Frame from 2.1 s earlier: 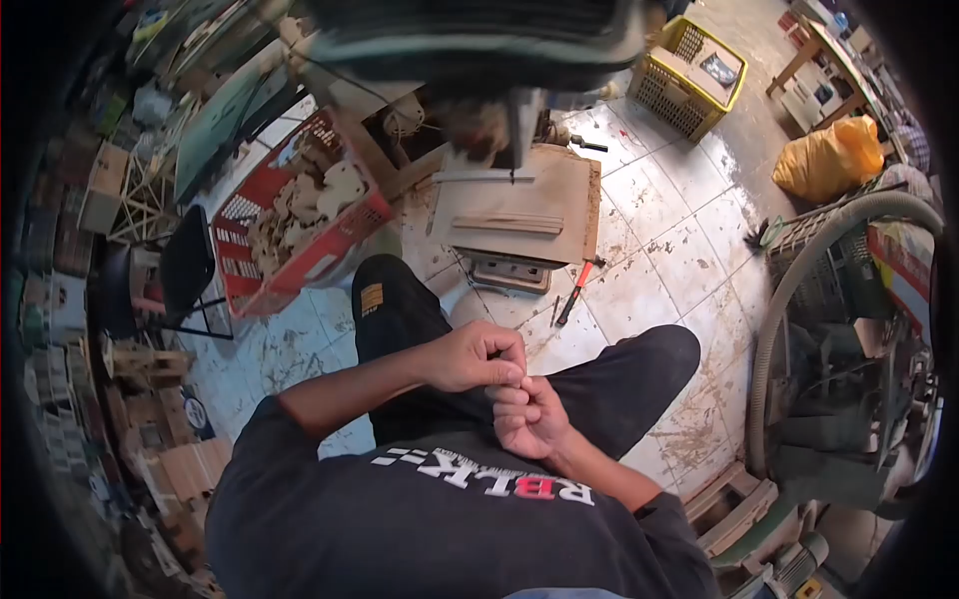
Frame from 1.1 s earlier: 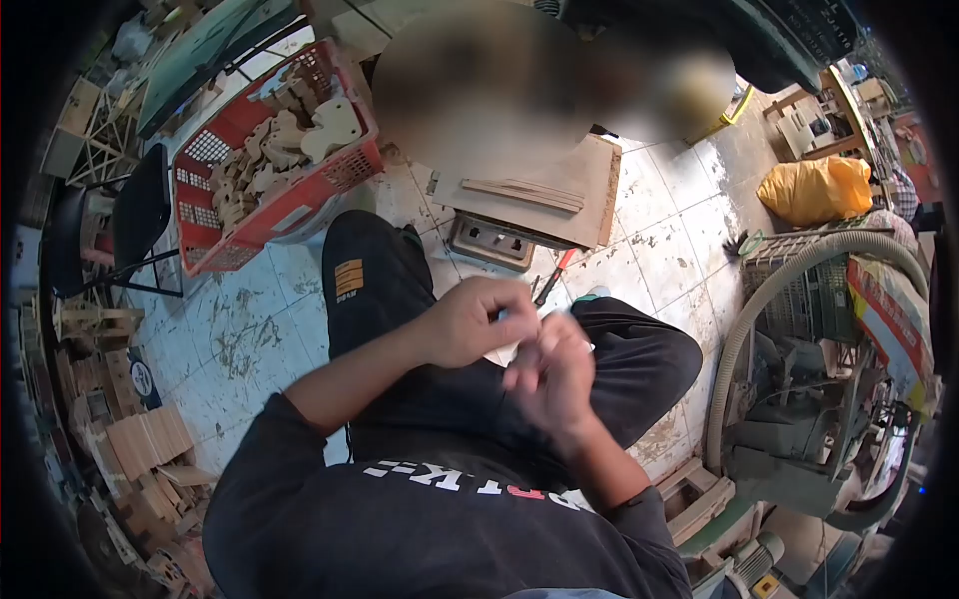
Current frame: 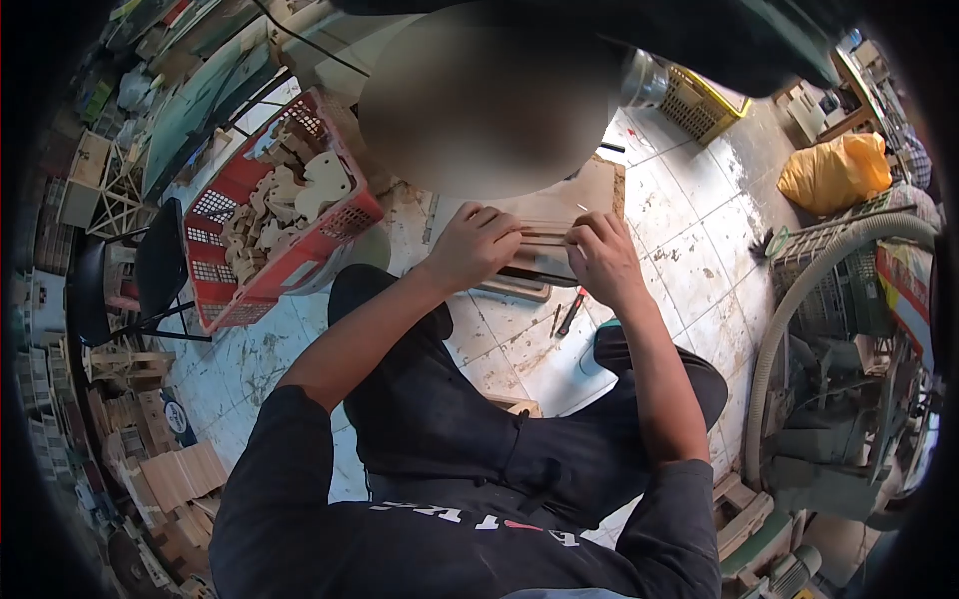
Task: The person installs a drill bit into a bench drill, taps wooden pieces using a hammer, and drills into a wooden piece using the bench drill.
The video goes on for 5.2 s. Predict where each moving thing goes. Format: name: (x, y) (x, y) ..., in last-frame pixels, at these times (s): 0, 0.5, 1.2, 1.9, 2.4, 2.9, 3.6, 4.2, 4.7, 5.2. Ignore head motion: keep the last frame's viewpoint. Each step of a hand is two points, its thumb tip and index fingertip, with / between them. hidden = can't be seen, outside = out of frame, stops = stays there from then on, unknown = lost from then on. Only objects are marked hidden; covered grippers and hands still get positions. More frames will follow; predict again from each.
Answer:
thin wooden strip: (530, 225) (499, 205) (506, 200) (513, 195) (513, 196) (490, 192) stops
drill feed handle: hidden hidden hidden hidden (641, 158) hidden hidden (640, 89) stops
black table locking lever: hidden hidden hidden hidden hidden hidden (488, 107) (522, 106) (509, 98) (517, 107)
left hand: (513, 249)/(514, 242) (472, 200)/(470, 193) (501, 189)/(501, 183) (505, 193)/(505, 186) (506, 192)/(507, 186) (489, 163)/(483, 158) (502, 127)/(494, 143) (514, 107)/(522, 121) (509, 78)/(509, 89) (472, 169)/(470, 181)
right hand: (573, 248)/(575, 240) (559, 224)/(559, 208) (539, 152)/(632, 64) (860, 79)/(844, 48) (806, 321)/(805, 236) (894, 119)/(884, 105) (631, 142)/(630, 149) (683, 294)/(686, 299) (693, 312)/(696, 312) (686, 303)/(687, 303)

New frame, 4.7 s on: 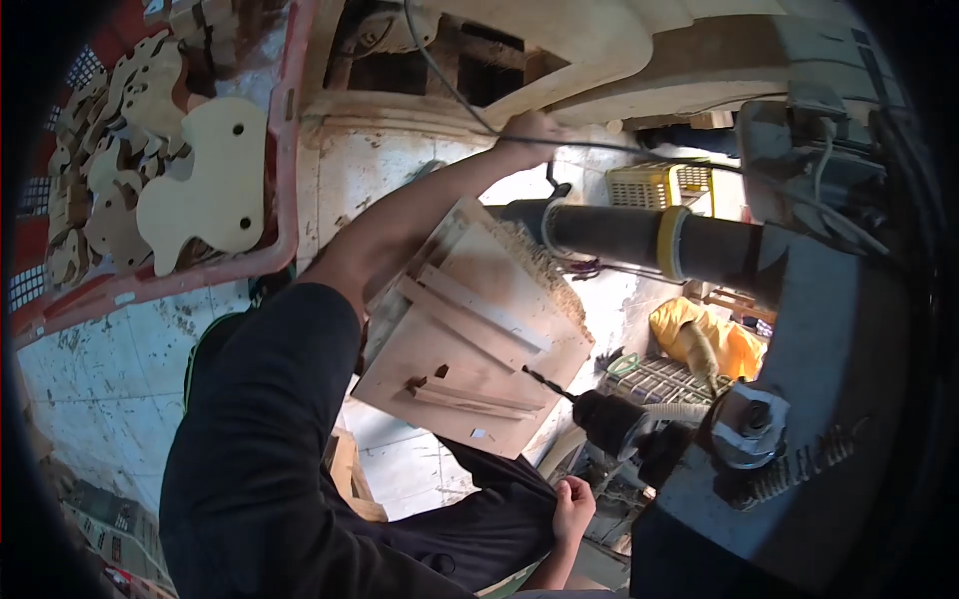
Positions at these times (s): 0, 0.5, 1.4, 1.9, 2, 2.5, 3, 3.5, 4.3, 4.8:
board-topped drill table: (472, 332) (472, 332) (461, 331) (465, 333) (466, 325) (467, 307) (469, 312) (469, 319) (464, 318) (475, 330)
black table crank handle: hidden hidden (585, 295) (594, 292) (614, 287) stops
black table locking lever: (551, 171) (546, 184) (546, 184) (546, 184) (546, 184) (546, 184) (546, 184) (546, 184) (560, 183) (569, 183)
left hand: (571, 145)/(552, 147) (436, 218)/(420, 226) (353, 260)/(347, 238) (380, 279)/(371, 255) (383, 277)/(374, 253) (381, 188)/(405, 210) (498, 199)/(494, 206) (507, 177)/(499, 201) (459, 207)/(445, 224) (592, 152)/(578, 180)
right hand: (565, 483)/(565, 481) (563, 474)/(561, 469) (580, 320)/(577, 307) (605, 308)/(592, 310) (631, 298)/(618, 293) (598, 450)/(594, 435) (533, 540)/(541, 537) (585, 432)/(560, 391) (581, 437)/(570, 412) (550, 523)/(557, 520)

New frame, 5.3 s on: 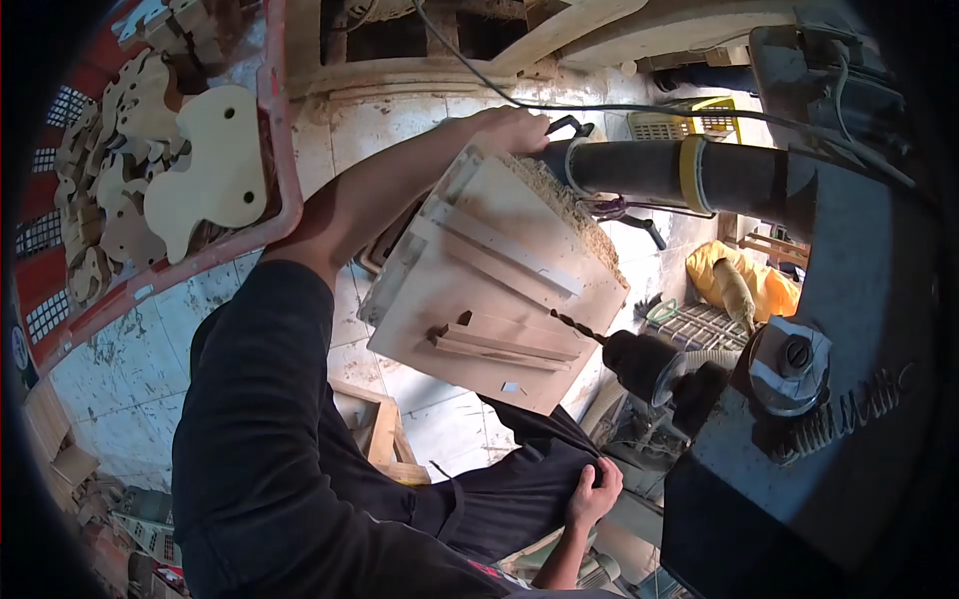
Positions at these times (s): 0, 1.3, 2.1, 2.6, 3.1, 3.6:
thin wooden strip: (487, 274) (510, 270) (502, 260) (500, 255) (496, 246) (494, 247)
drill feed handle: (733, 292) hidden hidden (793, 435) hidden hidden
left hand: (547, 140)/(534, 135) (535, 358)/(537, 341) (539, 323)/(538, 310) (539, 317)/(538, 303) (535, 314)/(535, 297) (535, 311)/(536, 295)
right hand: (590, 468)/(601, 463) (557, 394)/(572, 374) (706, 592)/(772, 559) (801, 545)/(808, 523) (826, 544)/(821, 519) (835, 541)/(832, 518)

